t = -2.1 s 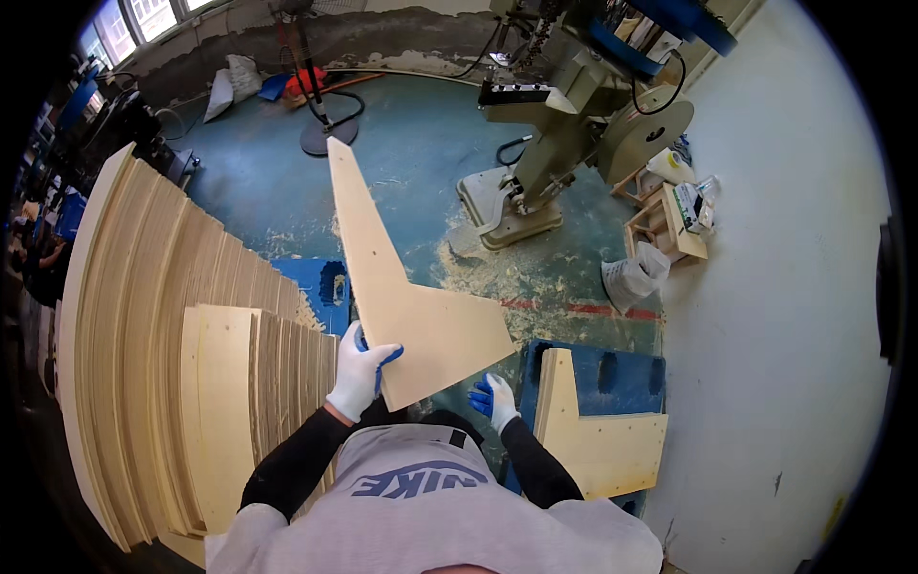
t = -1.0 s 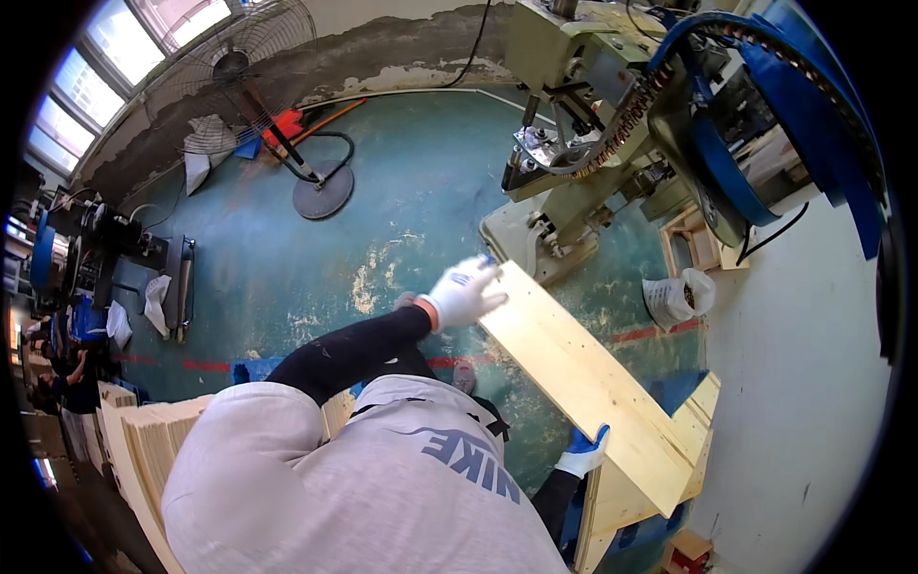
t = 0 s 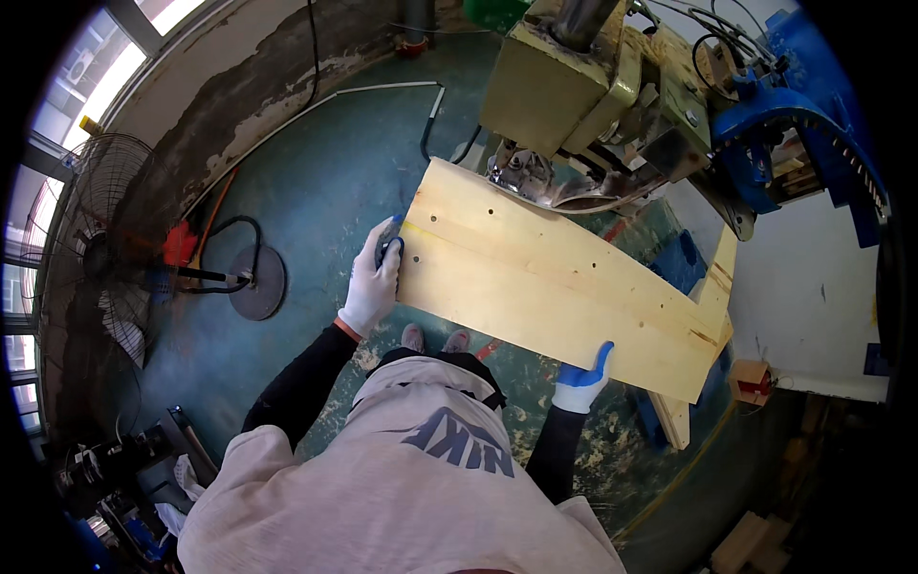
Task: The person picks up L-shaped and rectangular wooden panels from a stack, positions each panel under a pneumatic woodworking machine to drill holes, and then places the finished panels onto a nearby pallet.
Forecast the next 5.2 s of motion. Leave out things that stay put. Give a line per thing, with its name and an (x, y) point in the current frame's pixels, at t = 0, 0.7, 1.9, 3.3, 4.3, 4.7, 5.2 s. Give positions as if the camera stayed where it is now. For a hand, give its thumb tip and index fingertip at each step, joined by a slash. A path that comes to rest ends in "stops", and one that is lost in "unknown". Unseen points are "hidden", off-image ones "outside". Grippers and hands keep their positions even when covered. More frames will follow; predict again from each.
L-shaped wooden panel with dark grain streaks: (562, 287) (564, 275) (598, 276) (606, 280) (616, 262) (620, 263) (592, 278)
left hand: (398, 247)/(398, 224) (405, 205)/(410, 184) (450, 195)/(455, 178) (431, 212)/(429, 231) (452, 181)/(452, 196) (453, 181)/(452, 194) (427, 234)/(428, 254)
right hand: (614, 344)/(606, 323) (613, 326)/(609, 309) (642, 338)/(639, 319) (665, 352)/(660, 333) (671, 332)/(664, 314) (670, 332)/(664, 313) (662, 353)/(656, 334)

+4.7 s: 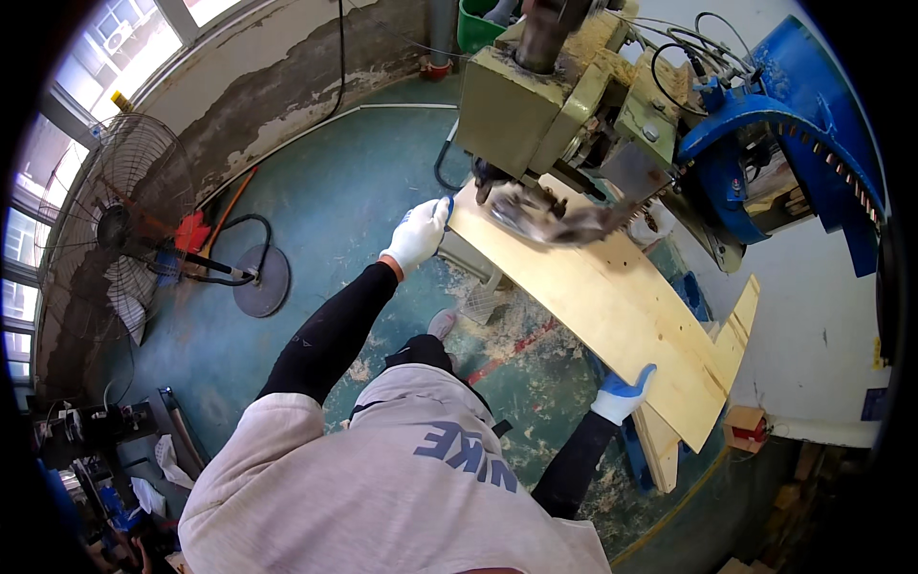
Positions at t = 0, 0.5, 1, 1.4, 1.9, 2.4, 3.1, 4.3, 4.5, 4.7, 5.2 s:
L-shaped wooden panel with dark grain streaks: (605, 294) (575, 307) (480, 284) (487, 261) (484, 261) (480, 259) (487, 260) (423, 215) (432, 210) stops
left hand: (446, 201)/(446, 214) (415, 248)/(415, 268) (303, 193)/(314, 186) (330, 162)/(336, 148) (335, 151)/(341, 133) (342, 138)/(349, 124) (333, 191)/(318, 159) (303, 144)/(321, 142) (316, 136)/(335, 135) (317, 140)/(334, 139) (375, 193)/(392, 193)
right hand: (654, 369)/(651, 350) (644, 390)/(641, 371) (538, 360)/(538, 339) (545, 331)/(545, 312) (535, 332)/(538, 315) (567, 372)/(566, 349) (587, 379)/(585, 360) (484, 317)/(486, 300) (491, 311)/(494, 295) (487, 309)/(490, 294) (520, 354)/(526, 341)

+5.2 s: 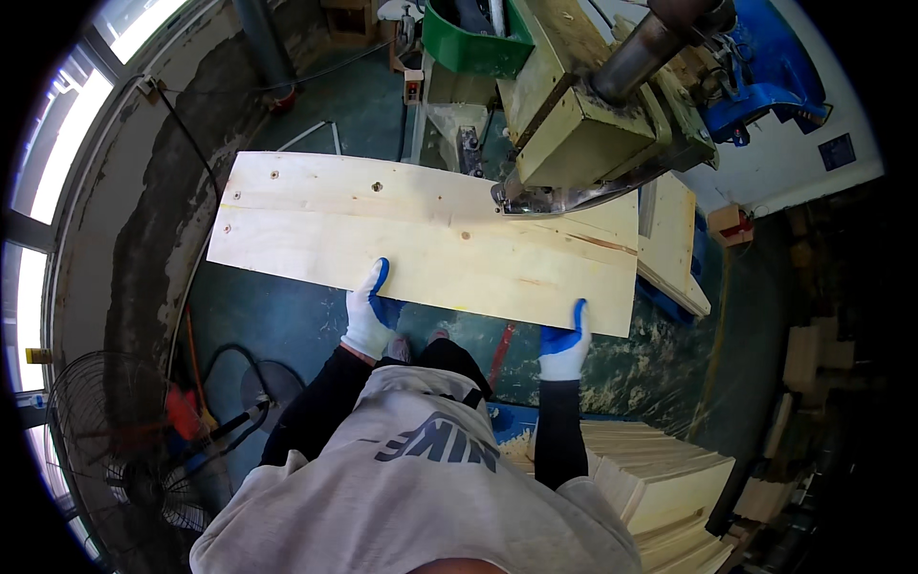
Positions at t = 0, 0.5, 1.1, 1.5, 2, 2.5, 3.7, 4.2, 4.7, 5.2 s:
L-shaped wooden panel with dark grain streaks: (445, 244) (442, 243) (436, 231) (453, 239) (370, 283) (326, 270) (337, 244) (324, 236) (231, 286) (238, 283)
left hand: (382, 262)/(391, 249) (380, 252)/(383, 239) (366, 229)/(373, 212) (369, 243)/(377, 231) (289, 293)/(297, 272) (261, 293)/(262, 273) (326, 276)/(308, 259) (294, 263)/(282, 245) (200, 303)/(201, 282) (212, 295)/(214, 279)
right hand: (588, 305)/(581, 292) (625, 272)/(623, 265) (609, 294)/(601, 286) (636, 278)/(629, 273) (559, 321)/(552, 314) (509, 294)/(502, 290) (500, 289)/(496, 284) (473, 304)/(468, 293) (462, 253)/(455, 260) (459, 257)/(449, 260)

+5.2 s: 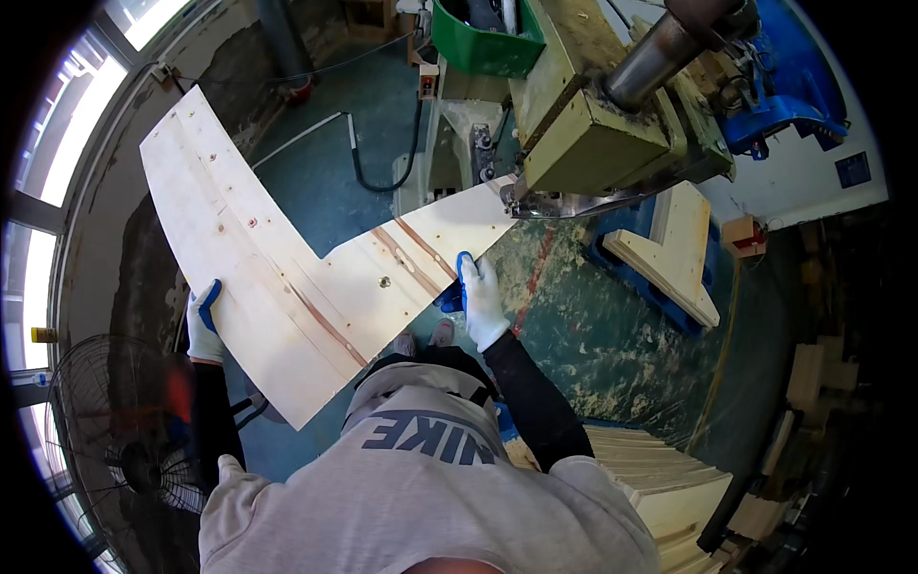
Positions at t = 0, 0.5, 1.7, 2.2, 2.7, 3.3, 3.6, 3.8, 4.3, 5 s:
L-shaped wooden panel with dark grain streaks: (244, 273) (242, 276) (480, 343) (692, 323) (777, 272) (750, 249) (722, 247) (714, 243) (707, 245) (704, 242)
left hand: (218, 283)/(221, 267) (218, 281)/(219, 262) (372, 324)/(383, 327) (642, 290)/(638, 285) (741, 274)/(737, 267) (715, 297)/(710, 291) (695, 295)/(689, 290) (685, 288)/(679, 283) (677, 285)/(672, 281) (677, 282)/(672, 279)
right hand: (466, 256)/(456, 259) (465, 253)/(459, 262) (585, 301)/(575, 305) (719, 411)/(717, 410) (742, 312)/(742, 313) (735, 285)/(735, 286) (714, 276)/(714, 277) (705, 269)/(706, 269) (701, 270)/(702, 272) (699, 278)/(700, 278)

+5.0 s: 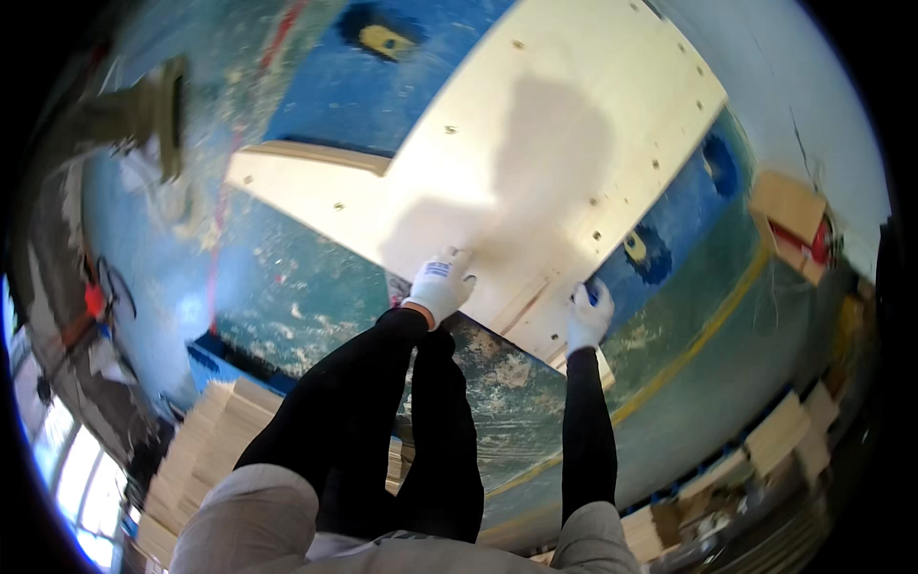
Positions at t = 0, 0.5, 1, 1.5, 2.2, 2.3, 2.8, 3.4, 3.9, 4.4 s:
L-shaped wooden panel with dark grain streaks: (581, 208) (515, 256) stops
L-shaped pale wooden panel with yellow mark: (309, 557) (309, 557) (309, 557) (290, 550) (301, 563) (297, 568) (257, 551) (162, 466) (120, 413) (101, 352)
left hand: (469, 278)/(465, 263) (355, 419)/(349, 399) (282, 567)/(279, 563) (308, 569)/(310, 567) outside outside outside (199, 520)/(203, 508) (121, 444)/(126, 430) (101, 380)/(112, 377)
right hand: (580, 286)/(594, 282) (476, 340)/(473, 325) (296, 441)/(300, 432) (280, 536)/(285, 529) (283, 568)/(288, 559) (278, 573)/(283, 565) (215, 528)/(228, 516) (149, 481)/(148, 458) (119, 453)/(116, 419) (77, 364)/(83, 342)

